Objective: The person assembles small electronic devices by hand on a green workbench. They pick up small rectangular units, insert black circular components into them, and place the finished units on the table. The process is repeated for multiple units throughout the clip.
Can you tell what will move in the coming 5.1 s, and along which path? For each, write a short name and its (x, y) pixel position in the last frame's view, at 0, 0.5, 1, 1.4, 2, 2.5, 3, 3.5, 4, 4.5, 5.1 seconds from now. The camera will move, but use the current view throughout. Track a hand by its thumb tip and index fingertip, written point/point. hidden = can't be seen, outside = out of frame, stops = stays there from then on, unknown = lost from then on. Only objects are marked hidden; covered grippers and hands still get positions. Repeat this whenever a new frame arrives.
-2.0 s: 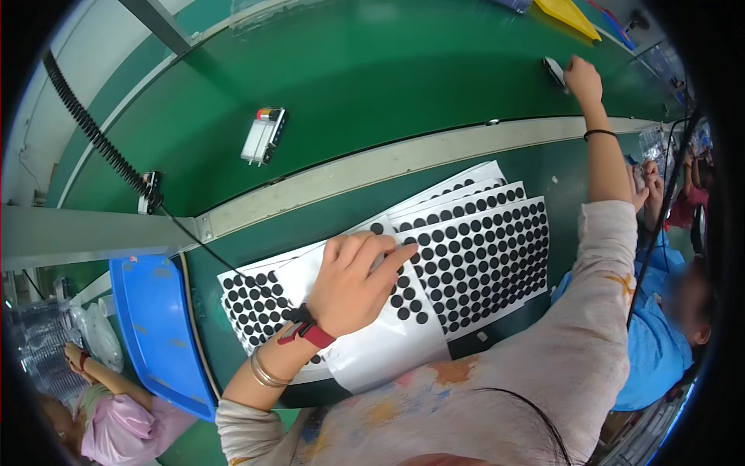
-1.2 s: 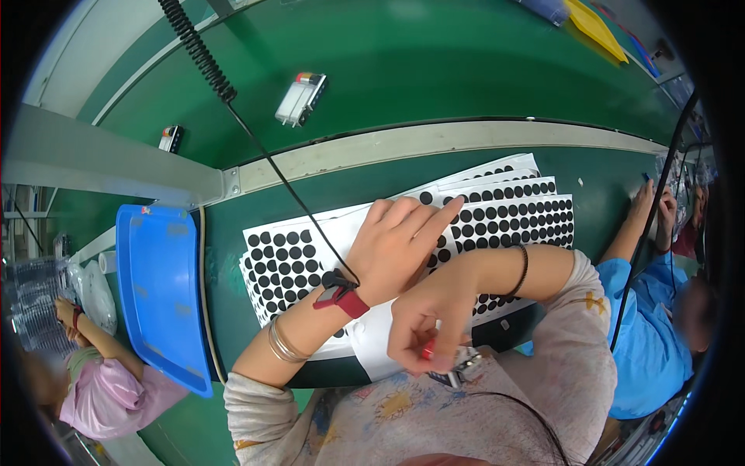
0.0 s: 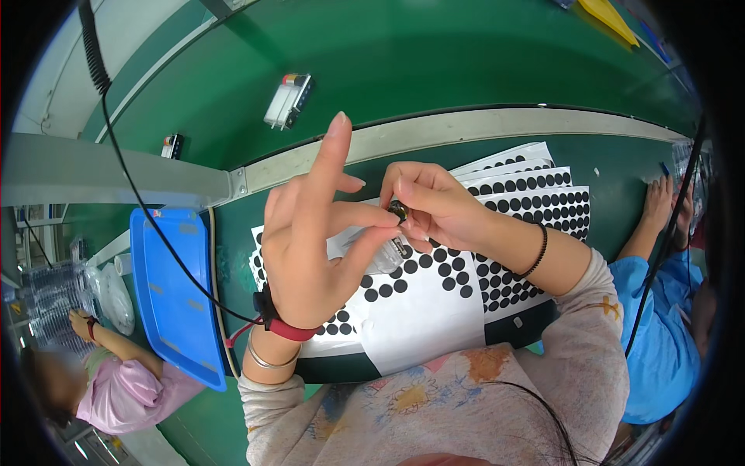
clear rectangular device with red-capped cylinder: (385, 250) (415, 247) (404, 248) (393, 157) (405, 182) (446, 166) (461, 173) (474, 159) (480, 141) (477, 131) (487, 124)
black round sticker: (397, 212) (408, 218) (416, 185) (421, 163) (398, 225) (420, 185) (443, 168) (442, 153) (444, 162) hidden hidden
left hand: (388, 227)/(332, 120) (396, 235)/(394, 157) (421, 250)/(345, 109) (392, 190)/(374, 130) (383, 203)/(401, 167) (410, 176)/(379, 131) (406, 190)/(409, 170) (412, 182)/(403, 145) (422, 180)/(415, 157) (411, 175)/(401, 158) (426, 171)/(415, 145)
right hand: (393, 178)/(392, 206) (396, 185)/(396, 214) (407, 231)/(404, 222) (438, 146)/(423, 161) (412, 250)/(411, 221) (417, 208)/(413, 128) (419, 222)/(406, 139) (419, 206)/(414, 136) (418, 195)/(418, 126) (422, 191)/(422, 125) (426, 185)/(426, 127)

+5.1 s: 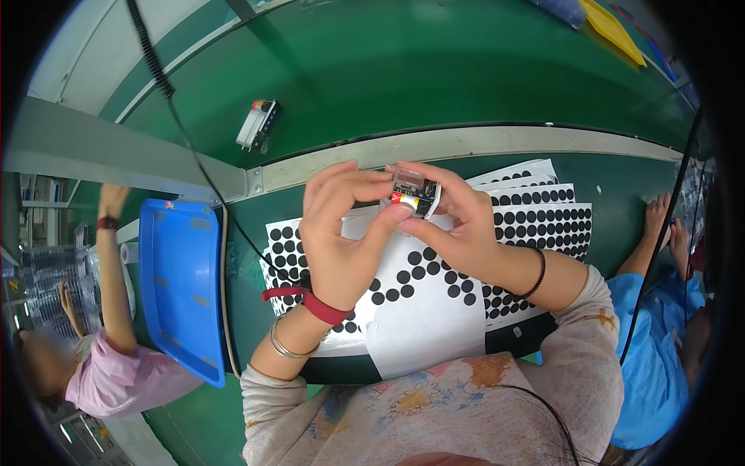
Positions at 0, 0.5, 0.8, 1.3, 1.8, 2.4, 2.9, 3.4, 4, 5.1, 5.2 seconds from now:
clear rectangular device with red-capped cylinder: (413, 195) (425, 210) (414, 200) (422, 83) (372, 87) stops
clear rectangular device with red-capped cylinder: hidden hidden hidden hidden hidden hidden hidden (596, 92) (596, 92) (385, 155) (395, 137)
left hand: (400, 209)/(388, 183) (421, 224)/(415, 184) (414, 209)/(375, 144) (406, 269)/(421, 237) (409, 265)/(414, 250) (399, 265)/(405, 257) (392, 270)/(409, 258) (388, 274)/(403, 261) (395, 279)/(402, 249) (387, 178)/(344, 119) (390, 173)/(354, 114)
right hand: (401, 223)/(402, 163) (421, 232)/(410, 191) (413, 186)/(396, 165) (413, 79)/(429, 41) (388, 110)/(398, 58) (382, 113)/(394, 52) (378, 120)/(385, 58) (384, 114)/(393, 66) (600, 90)/(614, 76) (425, 116)/(409, 131) (429, 129)/(410, 135)

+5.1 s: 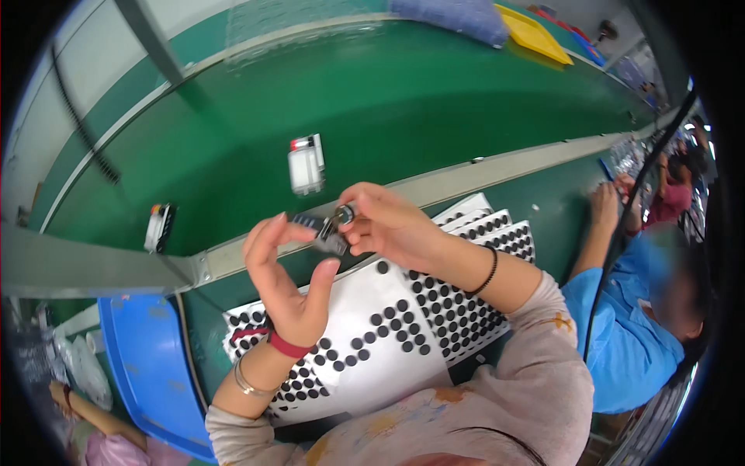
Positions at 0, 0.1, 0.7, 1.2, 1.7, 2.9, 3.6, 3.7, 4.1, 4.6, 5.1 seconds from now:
clear rectangular device with red-capped cylinder: (322, 231) (329, 209) (339, 256) (341, 246) (342, 235) (349, 243) (351, 229) (354, 226) (358, 224) (361, 231) (357, 232)
black round sticker: hidden (333, 239) (361, 242) (368, 249) (373, 208) (376, 227) hidden hidden hidden (362, 224) (352, 223)
left hand: (330, 263)/(278, 216) (331, 255)/(287, 210) (351, 250)/(311, 197) (363, 250)/(307, 192) (364, 249)/(342, 203) (341, 243)/(356, 209) (374, 266)/(374, 235) (368, 264)/(372, 233) (357, 244)/(351, 224) (350, 234)/(341, 216) (340, 235)/(328, 211)
right hand: (357, 190)/(343, 206) (362, 201)/(344, 208) (361, 222)/(346, 232) (369, 230)/(356, 236) (399, 191)/(366, 205) (364, 263)/(348, 189) (351, 250)/(341, 203) (356, 242)/(348, 200) (362, 249)/(361, 188) (370, 244)/(368, 190) (367, 246)/(360, 189)

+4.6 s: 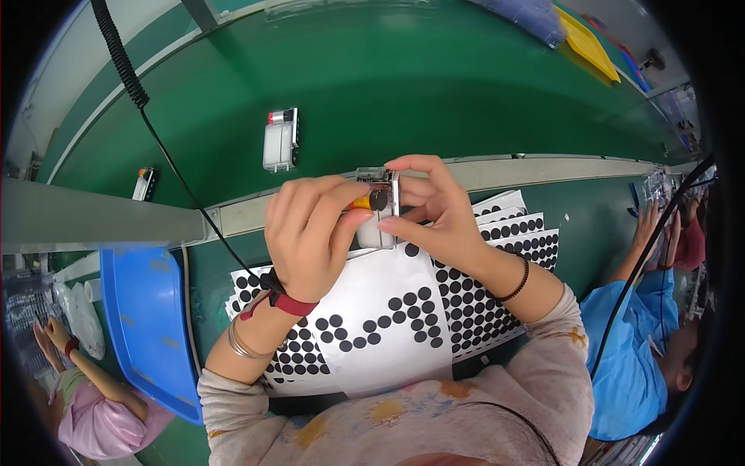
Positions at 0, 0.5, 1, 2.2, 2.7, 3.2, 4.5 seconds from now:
clear rectangular device with red-capped cylinder: (375, 207) (379, 205) (393, 193) (395, 204) (390, 213) (391, 221) (357, 170)
black round sticker: (378, 200) (367, 197) (362, 200) hidden hidden hidden hidden
left hand: (364, 210)/(357, 189) (353, 208)/(343, 181) (349, 216)/(339, 193) (387, 217)/(380, 174) (389, 227)/(377, 195) (375, 206)/(386, 185) (327, 168)/(334, 156)
right hand: (383, 224)/(390, 164) (380, 225)/(382, 161) (376, 216)/(382, 152) (398, 218)/(397, 173) (401, 221)/(392, 184) (419, 199)/(399, 174) (417, 164)/(413, 132)

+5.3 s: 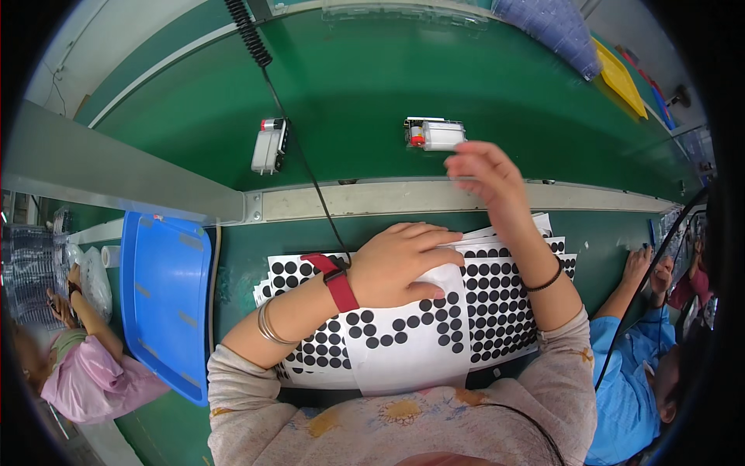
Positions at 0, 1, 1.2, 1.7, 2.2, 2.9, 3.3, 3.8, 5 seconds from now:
black round sticker: (454, 257) (454, 257) (454, 257) (458, 274) (459, 272) (459, 283) (460, 280) (459, 279) (470, 230)
left hand: (440, 293)/(460, 262) (437, 275)/(434, 266) (433, 275)/(435, 269) (423, 283)/(435, 279) (435, 278)/(436, 266) (438, 296)/(435, 281) (441, 295)/(437, 280) (437, 289)/(439, 276) (449, 282)/(461, 248)
right hand: (474, 164)/(460, 147) (455, 268)/(428, 221) (453, 271)/(430, 229) (450, 272)/(436, 236) (455, 277)/(446, 268) (457, 283)/(460, 279) (458, 282)/(464, 278) (452, 281)/(457, 278) (460, 264)/(456, 256)

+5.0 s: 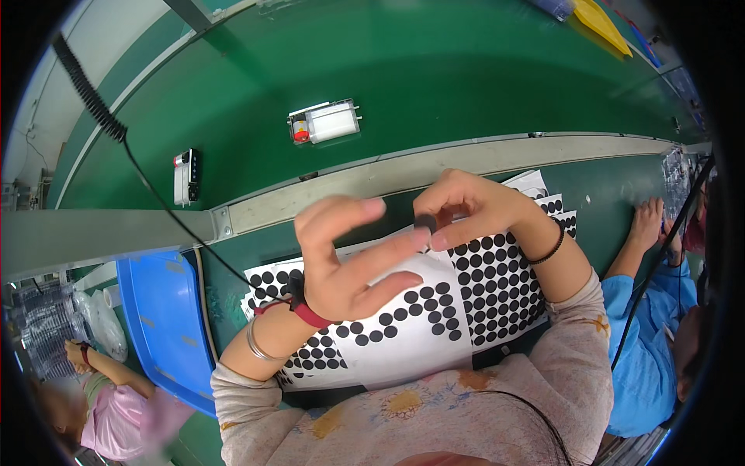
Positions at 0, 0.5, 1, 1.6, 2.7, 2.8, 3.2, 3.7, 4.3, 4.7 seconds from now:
black round sticker: (425, 224) (447, 189) (450, 188) (452, 197) (445, 197) stops
left hand: (419, 279)/(424, 241) (431, 257)/(432, 209) (433, 255)/(432, 196) (427, 251)/(439, 199) (420, 249)/(424, 193) (426, 249)/(420, 203) (412, 246)/(427, 199) (418, 247)/(411, 179) (413, 249)/(424, 196) (414, 247)/(429, 198)
right hand: (435, 253)/(429, 244) (448, 214)/(420, 174) (452, 207)/(433, 182) (448, 215)/(431, 188) (445, 213)/(435, 186) (446, 209)/(435, 183) (447, 217)/(437, 191) (441, 214)/(432, 192) (440, 207)/(430, 187) (441, 208)/(434, 188)

